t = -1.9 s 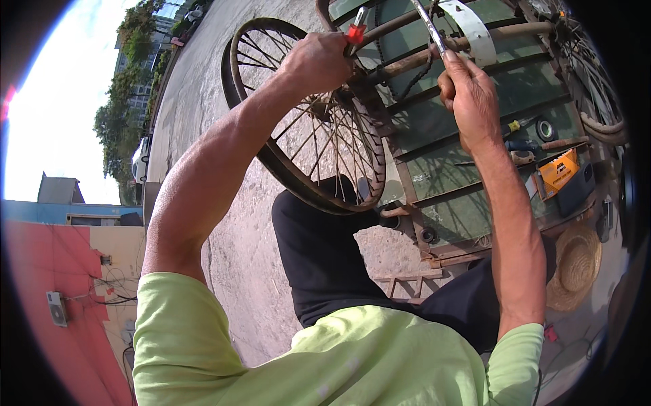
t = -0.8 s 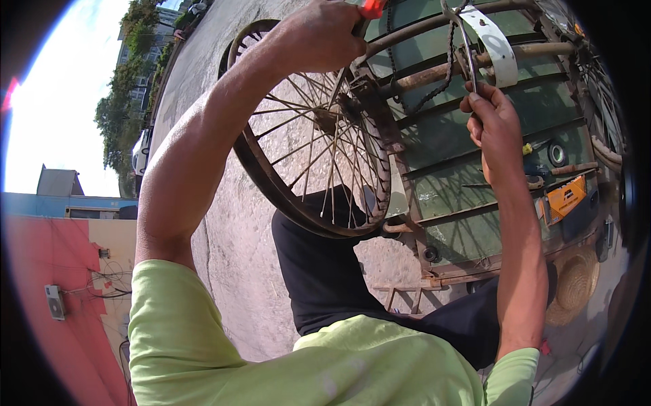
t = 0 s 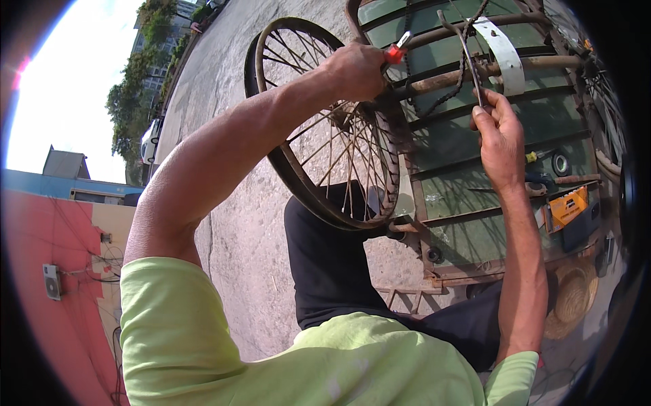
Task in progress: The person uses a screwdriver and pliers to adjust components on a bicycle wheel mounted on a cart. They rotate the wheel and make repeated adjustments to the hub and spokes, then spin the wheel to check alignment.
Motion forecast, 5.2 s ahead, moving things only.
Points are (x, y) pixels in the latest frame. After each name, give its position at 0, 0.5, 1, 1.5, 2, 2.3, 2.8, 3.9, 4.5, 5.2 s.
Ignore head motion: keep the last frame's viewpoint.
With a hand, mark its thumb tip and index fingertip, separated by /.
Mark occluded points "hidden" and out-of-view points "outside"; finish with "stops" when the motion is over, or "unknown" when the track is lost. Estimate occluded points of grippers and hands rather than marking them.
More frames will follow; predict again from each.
red-handled screwdriver bunched with a small spanner: (388, 61) (386, 60) (386, 61) (392, 65) (388, 65) (389, 61) (392, 69) (415, 83) (362, 21) (354, 40)
long steel offset ring wrench: (469, 60) (461, 52) (427, 47) (479, 41) (431, 60) (446, 53) (450, 54) (488, 70) (472, 69) (467, 73)
left hand: (381, 82)/(375, 71) (382, 80)/(372, 73) (375, 79)/(372, 74) (377, 84)/(378, 77) (384, 83)/(375, 75) (383, 80)/(373, 74) (380, 82)/(376, 80) (406, 99)/(409, 78) (366, 29)/(349, 26) (358, 58)/(348, 56)
right hand: (477, 106)/(476, 94) (471, 104)/(470, 73) (451, 88)/(449, 54) (461, 84)/(463, 47) (446, 100)/(446, 65) (452, 93)/(456, 64) (453, 91)/(456, 59) (486, 105)/(489, 83) (472, 104)/(476, 84) (470, 107)/(474, 87)

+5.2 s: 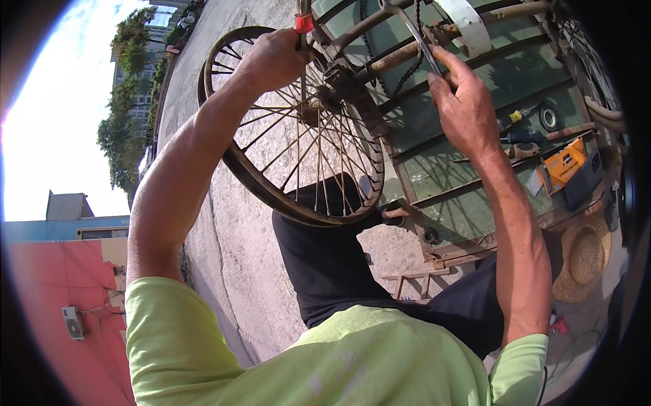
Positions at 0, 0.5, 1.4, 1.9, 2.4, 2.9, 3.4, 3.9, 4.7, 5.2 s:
red-handled screwdriver bunched with a small spanner: (303, 36) (295, 37) (311, 39) (318, 39) (318, 44) (300, 35) (306, 32) (313, 29) (311, 36) (313, 35)
long steel offset ring wrench: (420, 41) (426, 37) (411, 24) (359, 27) (402, 5) (404, 18) (419, 18) (407, 25) (410, 25) (402, 25)
left hand: (310, 52)/(301, 52) (305, 55)/(294, 56) (315, 55)/(306, 54) (319, 59)/(310, 57) (320, 61)/(310, 60) (312, 52)/(299, 54) (317, 55)/(302, 54) (319, 46)/(308, 46) (312, 54)/(305, 54) (317, 54)/(309, 54)
right hand: (430, 76)/(432, 53) (434, 74)/(436, 50) (422, 61)/(417, 24) (384, 57)/(372, 24) (399, 37)/outside (408, 51)/(408, 23) (421, 43)/(420, 14) (413, 51)/(414, 24) (413, 53)/(413, 23) (407, 55)/(408, 24)

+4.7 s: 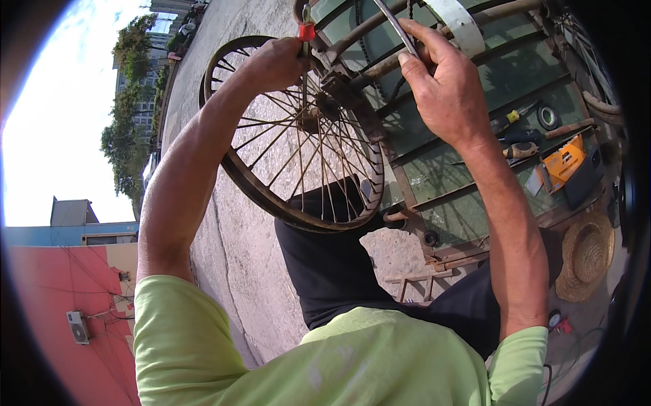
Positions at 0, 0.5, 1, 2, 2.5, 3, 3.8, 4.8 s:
red-handled screwdriver bunched with a small spanner: (306, 44) (308, 43) (312, 42) (315, 48) (318, 47) (310, 43) (313, 47) (319, 52)
long steel offset ring wrench: (400, 30) (391, 30) (370, 29) (370, 27) (372, 27) (371, 28) (354, 34) (376, 31)
left hand: (308, 62)/(301, 62) (312, 62)/(304, 62) (312, 62)/(304, 63) (314, 67)/(309, 66) (315, 67)/(310, 64) (312, 64)/(305, 63) (312, 65)/(307, 65) (318, 72)/(315, 67)
right hand: (403, 58)/(403, 28) (398, 61)/(398, 30) (390, 65)/(382, 32) (387, 61)/(377, 27) (388, 60)/(380, 27) (387, 61)/(381, 28) (380, 66)/(367, 30) (393, 62)/(384, 29)

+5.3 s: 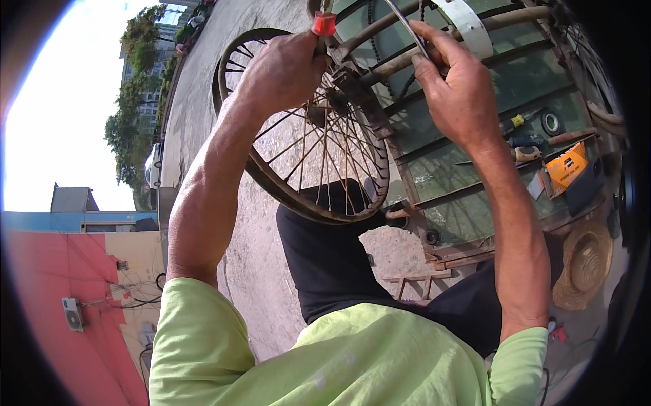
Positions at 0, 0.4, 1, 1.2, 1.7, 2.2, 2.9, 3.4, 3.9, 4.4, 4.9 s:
red-handled screwdriver bunched with a small spanner: (322, 37) (296, 9) (326, 40) (326, 42) (323, 39) (331, 42) (311, 32) (295, 14) (317, 49) (319, 37) (314, 34)
long steel offset ring wrench: (410, 28) (409, 31) (402, 34) (404, 31) (404, 30) (405, 27) (400, 31) stops
left hand: (324, 59)/(311, 59) (305, 21)/(297, 25) (327, 56)/(321, 55) (326, 58)/(321, 58) (324, 57)/(319, 56) (332, 61)/(322, 58) (319, 52)/(306, 53) (305, 24)/(295, 27) (322, 66)/(310, 63) (324, 54)/(311, 54) (319, 61)/(309, 57)
right hand: (416, 58)/(414, 26) (416, 64)/(415, 31) (414, 66)/(410, 36) (414, 64)/(411, 33) (413, 60)/(411, 27) (399, 60)/(392, 25) (404, 61)/(404, 30) stops

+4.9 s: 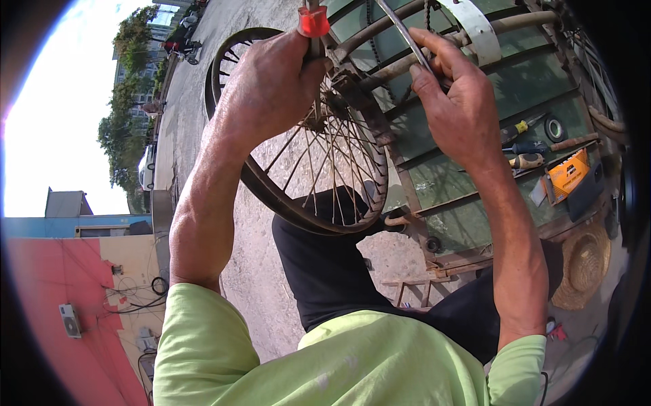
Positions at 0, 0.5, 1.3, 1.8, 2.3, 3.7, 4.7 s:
red-handled screwdriver bunched with a small spanner: (314, 36) (232, 14) (186, 55) (253, 125) (265, 27) (329, 41) (330, 50)
long steel offset ring wrench: (406, 35) (404, 37) (407, 39) (415, 37) (415, 33) (405, 26) (391, 38)
left hand: (319, 65)/(308, 61) (256, 28)/(252, 28) (234, 60)/(230, 56) (284, 122)/(277, 114) (280, 52)/(275, 47) (328, 62)/(320, 58) (331, 71)/(324, 65)
right hand: (414, 72)/(413, 38) (414, 74)/(411, 39) (417, 78)/(415, 44) (424, 73)/(423, 40) (426, 70)/(424, 36) (415, 61)/(413, 29) (403, 66)/(398, 31)

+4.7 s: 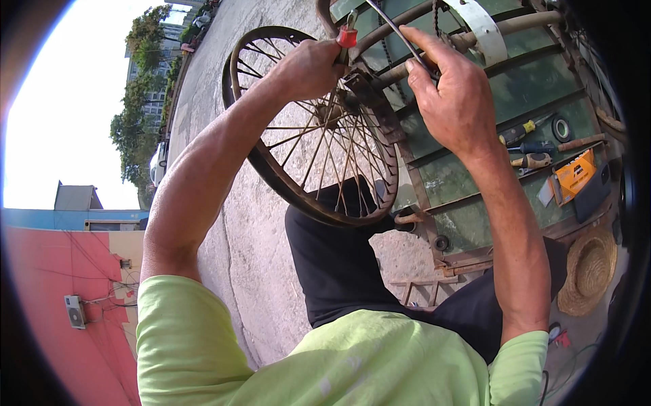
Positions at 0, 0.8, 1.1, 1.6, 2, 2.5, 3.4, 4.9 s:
long steel offset ring wrench: (401, 37) (404, 39) (400, 39) (398, 32) (417, 20) (392, 27) (406, 34) (384, 35)
right hand: (412, 63)/(407, 30) (413, 63)/(407, 30) (411, 64)/(404, 31) (412, 63)/(406, 33) (419, 50)/(415, 14) (412, 63)/(405, 30) (419, 57)/(414, 32) (412, 64)/(404, 34)

